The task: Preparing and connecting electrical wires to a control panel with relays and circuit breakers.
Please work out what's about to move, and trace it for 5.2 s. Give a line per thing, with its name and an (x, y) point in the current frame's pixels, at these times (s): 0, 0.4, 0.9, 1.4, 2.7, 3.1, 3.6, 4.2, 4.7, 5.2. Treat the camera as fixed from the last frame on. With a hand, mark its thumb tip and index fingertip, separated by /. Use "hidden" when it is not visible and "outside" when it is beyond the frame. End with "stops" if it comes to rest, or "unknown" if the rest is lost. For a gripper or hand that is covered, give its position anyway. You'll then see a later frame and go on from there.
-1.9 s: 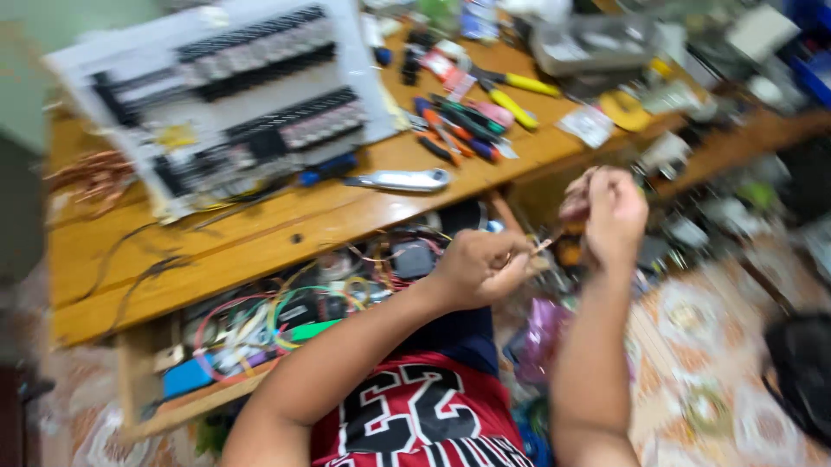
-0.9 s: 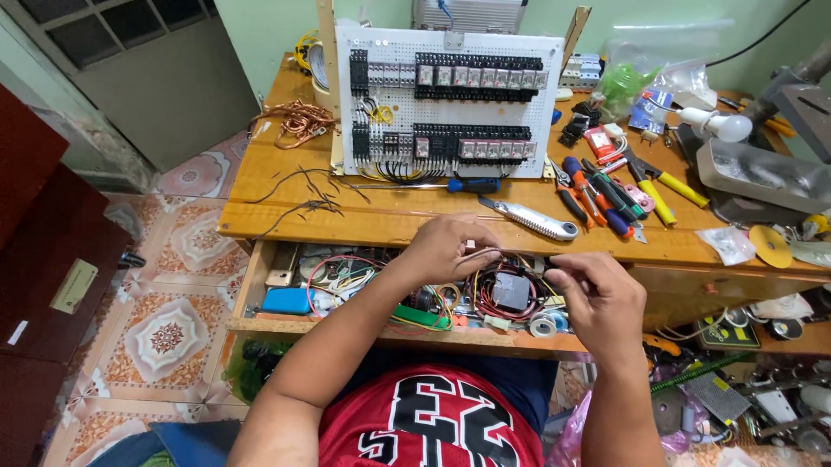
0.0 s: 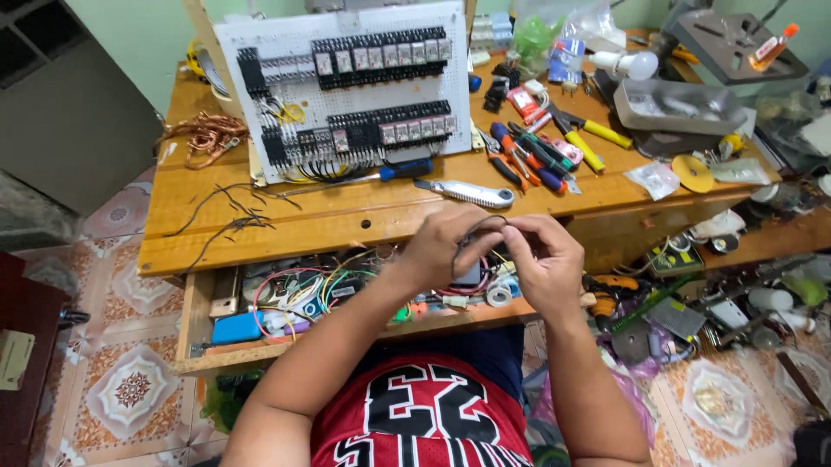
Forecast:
thin copper wire with dark insulation: (486, 224) (539, 223) (599, 253) (602, 285) (565, 271) (548, 268) (594, 268) (622, 313) (579, 270) (531, 254)
left hand: (502, 236)/(502, 229) (538, 235)/(537, 248) (587, 290)/(574, 288) (595, 305)/(578, 311) (573, 260)/(573, 255) (552, 263)/(541, 263) (583, 295)/(562, 294) (588, 382)/(569, 369) (567, 283)/(556, 295) (533, 273)/(521, 273)
right hand: (507, 227)/(507, 221) (548, 227)/(544, 227) (623, 228)/(613, 230) (614, 223)/(612, 225) (573, 260)/(567, 263) (563, 263)/(563, 260) (596, 259)/(589, 267) (660, 262)/(650, 266) (615, 259)/(595, 253) (536, 267)/(531, 266)

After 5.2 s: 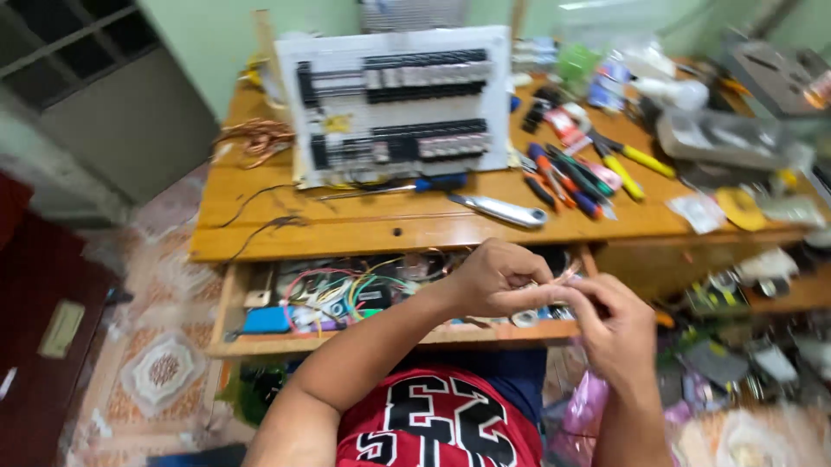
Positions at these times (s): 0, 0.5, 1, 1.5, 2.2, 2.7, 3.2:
thin copper wire with dark insulation: (561, 278) (588, 281) (564, 297) (553, 294) (638, 297) (667, 326) (660, 334)
left hand: (561, 295)/(549, 295) (540, 258)/(536, 260) (589, 281)/(613, 269) (572, 292)/(577, 289) (630, 313)/(608, 315) (626, 371)/(602, 369) (597, 366)/(578, 368)
right hand: (565, 291)/(559, 290) (631, 278)/(619, 286) (591, 275)/(582, 279) (584, 289)/(579, 278) (643, 284)/(637, 293) (738, 270)/(730, 280) (800, 277)/(787, 278)

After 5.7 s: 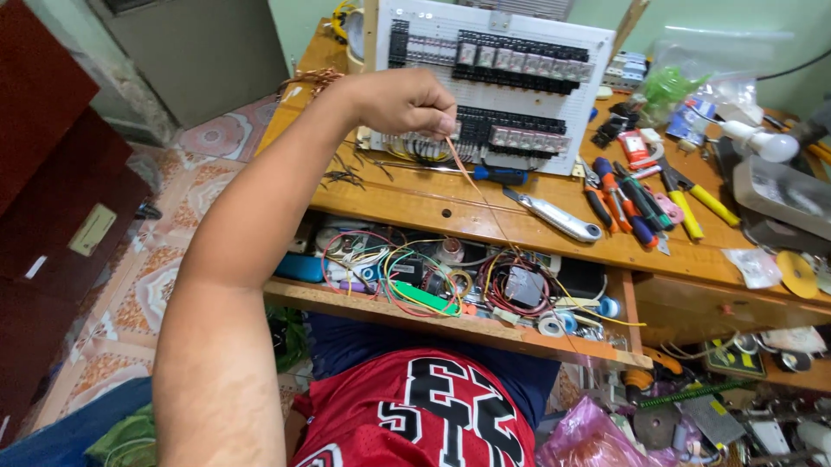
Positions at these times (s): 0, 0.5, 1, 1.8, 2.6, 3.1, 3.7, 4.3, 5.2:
thin copper wire with dark insulation: (499, 223) (385, 212) (334, 216) (343, 223) (332, 224) (355, 239) (367, 235) (367, 244) (402, 257)
left hand: (452, 129)/(433, 140) (343, 92)/(340, 96) (281, 129)/(272, 124) (323, 231)/(328, 232) (319, 222)/(321, 207) (341, 258)/(344, 248) (349, 244)/(359, 235) (342, 233)/(353, 224) (389, 287)/(395, 277)

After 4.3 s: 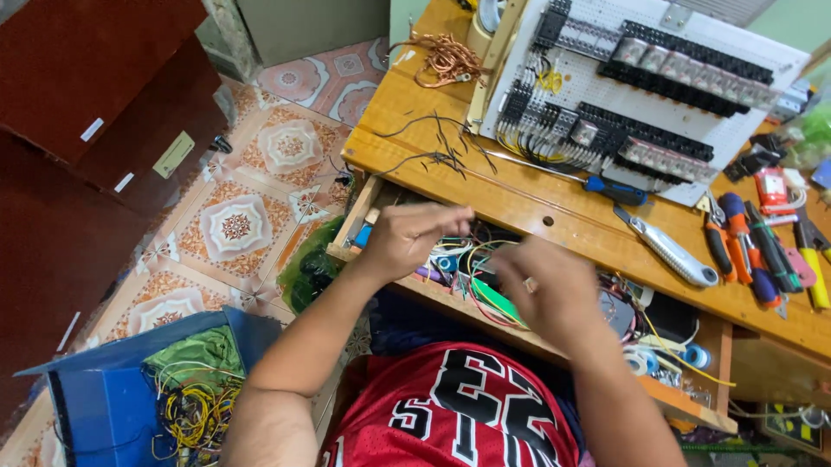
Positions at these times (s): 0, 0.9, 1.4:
thin copper wire with dark insulation: (480, 241) (513, 262) (493, 286)
left hand: (456, 224)/(472, 218) (491, 291)/(500, 281) (480, 277)/(482, 278)
right hand: (493, 265)/(492, 256) (542, 250)/(534, 239) unknown

